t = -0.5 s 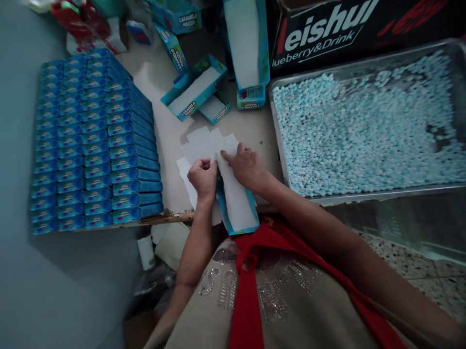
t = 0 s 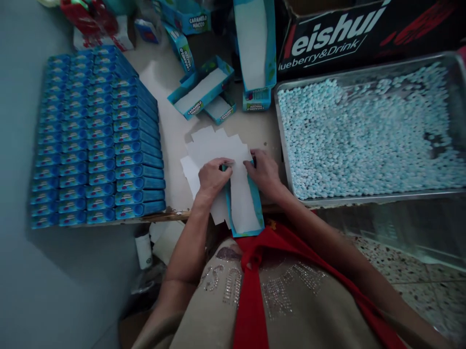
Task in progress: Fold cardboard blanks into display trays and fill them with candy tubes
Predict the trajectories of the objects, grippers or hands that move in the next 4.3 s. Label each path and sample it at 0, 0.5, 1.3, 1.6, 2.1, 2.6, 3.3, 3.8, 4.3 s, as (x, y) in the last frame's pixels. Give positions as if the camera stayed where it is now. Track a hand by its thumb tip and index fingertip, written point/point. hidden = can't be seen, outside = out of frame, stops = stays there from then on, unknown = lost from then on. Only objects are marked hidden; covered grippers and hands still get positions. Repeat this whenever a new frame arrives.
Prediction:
left hand: (228, 169)/(233, 162) (229, 169)/(236, 166) (221, 158)/(224, 161) (227, 169)/(227, 167) (228, 166)/(220, 156) (231, 169)/(226, 162) (225, 164)/(226, 163) (223, 164)/(223, 169) (224, 161)/(224, 163)
right hand: (249, 162)/(248, 150) (256, 160)/(253, 160) (246, 163)/(239, 163) (248, 166)/(241, 160) (245, 163)/(243, 154) (232, 169)/(233, 166) (234, 161)/(233, 164) (233, 158)/(231, 160) (230, 162)/(232, 163)

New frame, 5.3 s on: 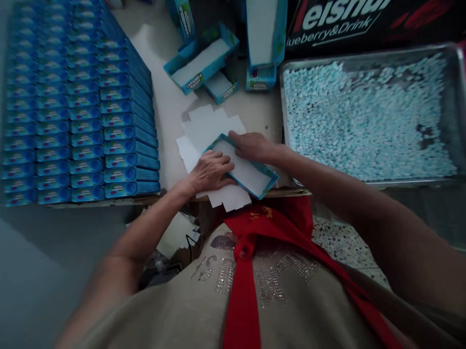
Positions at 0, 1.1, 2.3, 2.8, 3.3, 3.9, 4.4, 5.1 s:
blue cardboard display tray: (242, 169) (197, 98) (235, 110) (268, 72) (326, 5) (309, 8) outside outside
blue and white cardboard tray blank: (211, 134) (211, 134) (211, 134) (211, 134) (211, 134) (211, 134) (211, 134) (223, 163)
left hand: (237, 181)/(227, 172) (192, 147)/(185, 142) (202, 135)/(200, 138) (202, 133)/(202, 137) (202, 134)/(203, 136) (204, 134)/(205, 136) (209, 132)/(187, 113) (190, 116)/(182, 114)
right hand: (238, 146)/(231, 139) (226, 98)/(219, 91) (255, 101)/(243, 96) unknown

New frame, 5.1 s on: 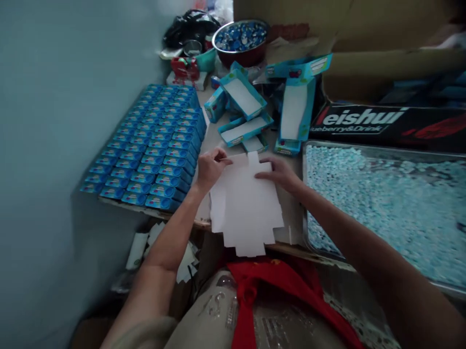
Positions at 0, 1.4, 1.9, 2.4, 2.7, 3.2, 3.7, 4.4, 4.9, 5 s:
blue and white cardboard tray blank: (246, 204) (249, 210) (253, 214) (255, 215) (255, 216) (254, 213) (243, 177) (240, 183) stops
left hand: (230, 161)/(225, 158) (239, 191)/(246, 176) (247, 187)/(253, 181) (240, 162)/(242, 174) (247, 178)/(247, 174) (250, 168)/(244, 169) (257, 194)/(255, 178) (248, 192)/(243, 194) (246, 199)/(240, 197) (245, 200)/(239, 198)
right hand: (253, 177)/(258, 164) (253, 174)/(263, 179) (269, 184)/(263, 184) (264, 182)/(263, 169) (261, 183)/(259, 172) unknown

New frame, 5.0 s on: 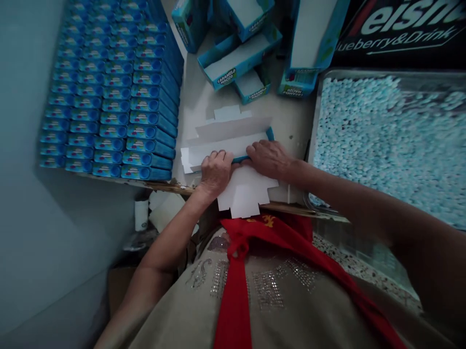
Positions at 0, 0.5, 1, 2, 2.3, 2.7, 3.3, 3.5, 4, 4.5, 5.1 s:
blue and white cardboard tray blank: (229, 144) (236, 154) (239, 155) (241, 156) (243, 167) (244, 172) (254, 184) (254, 183) (251, 180) (250, 185) (246, 184)
left hand: (237, 163)/(230, 162) (229, 148)/(227, 143) (223, 149)/(223, 149) (230, 146)/(228, 147) (235, 151)/(235, 152) (229, 157)/(221, 144) (239, 155)/(241, 152) (241, 148)/(244, 148) (246, 140)/(238, 135) (247, 150)/(241, 144) (235, 143)/(234, 142)
right hand: (245, 163)/(251, 158) (259, 134)/(254, 136) (255, 143)/(253, 130) (257, 129)/(255, 130) (247, 151)/(240, 132) (256, 165)/(252, 145) (261, 155)/(258, 152) (267, 145)/(263, 154) (263, 142)/(272, 139) (259, 145)/(256, 135) (243, 146)/(242, 149)

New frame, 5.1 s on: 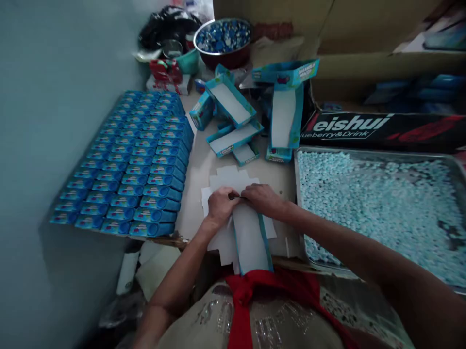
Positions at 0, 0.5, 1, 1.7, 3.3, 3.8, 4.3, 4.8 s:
blue and white cardboard tray blank: (250, 235) (252, 95) (257, 112) stops
blue and white cardboard tray blank: (226, 182) (226, 182) (240, 217) (252, 215) (252, 218) (234, 202) (236, 213) (247, 216)
left hand: (239, 198)/(238, 197) (225, 193)/(217, 173) (219, 189)/(215, 188) (226, 200)/(229, 182) (245, 175)/(236, 176) (255, 220)/(245, 227) (257, 199)/(250, 202) (258, 214)/(248, 221)
right hand: (246, 201)/(245, 203) (252, 95)/(256, 100) (251, 185)/(249, 177) (270, 191)/(268, 179) (240, 176)/(248, 177) (270, 196)/(269, 186) (260, 217)/(253, 208) (267, 215)/(273, 221)

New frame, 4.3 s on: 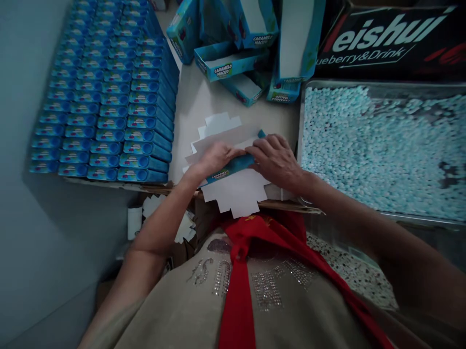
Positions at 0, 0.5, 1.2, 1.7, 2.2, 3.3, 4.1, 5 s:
blue and white cardboard tray blank: (226, 158) (238, 162) (232, 161) (236, 164) hidden (231, 163) (238, 165) (248, 175)
left hand: (248, 140)/(242, 147) (249, 159)/(240, 168) (239, 179)/(238, 171) (233, 179)/(235, 183) unknown
right hand: (252, 162)/(245, 153) (259, 159)/(265, 166) (253, 177)/(250, 174) (255, 186)/(250, 182) (275, 143)/(254, 143) (229, 177)/(228, 175) (259, 150)/(264, 134) (261, 147)/(250, 149)

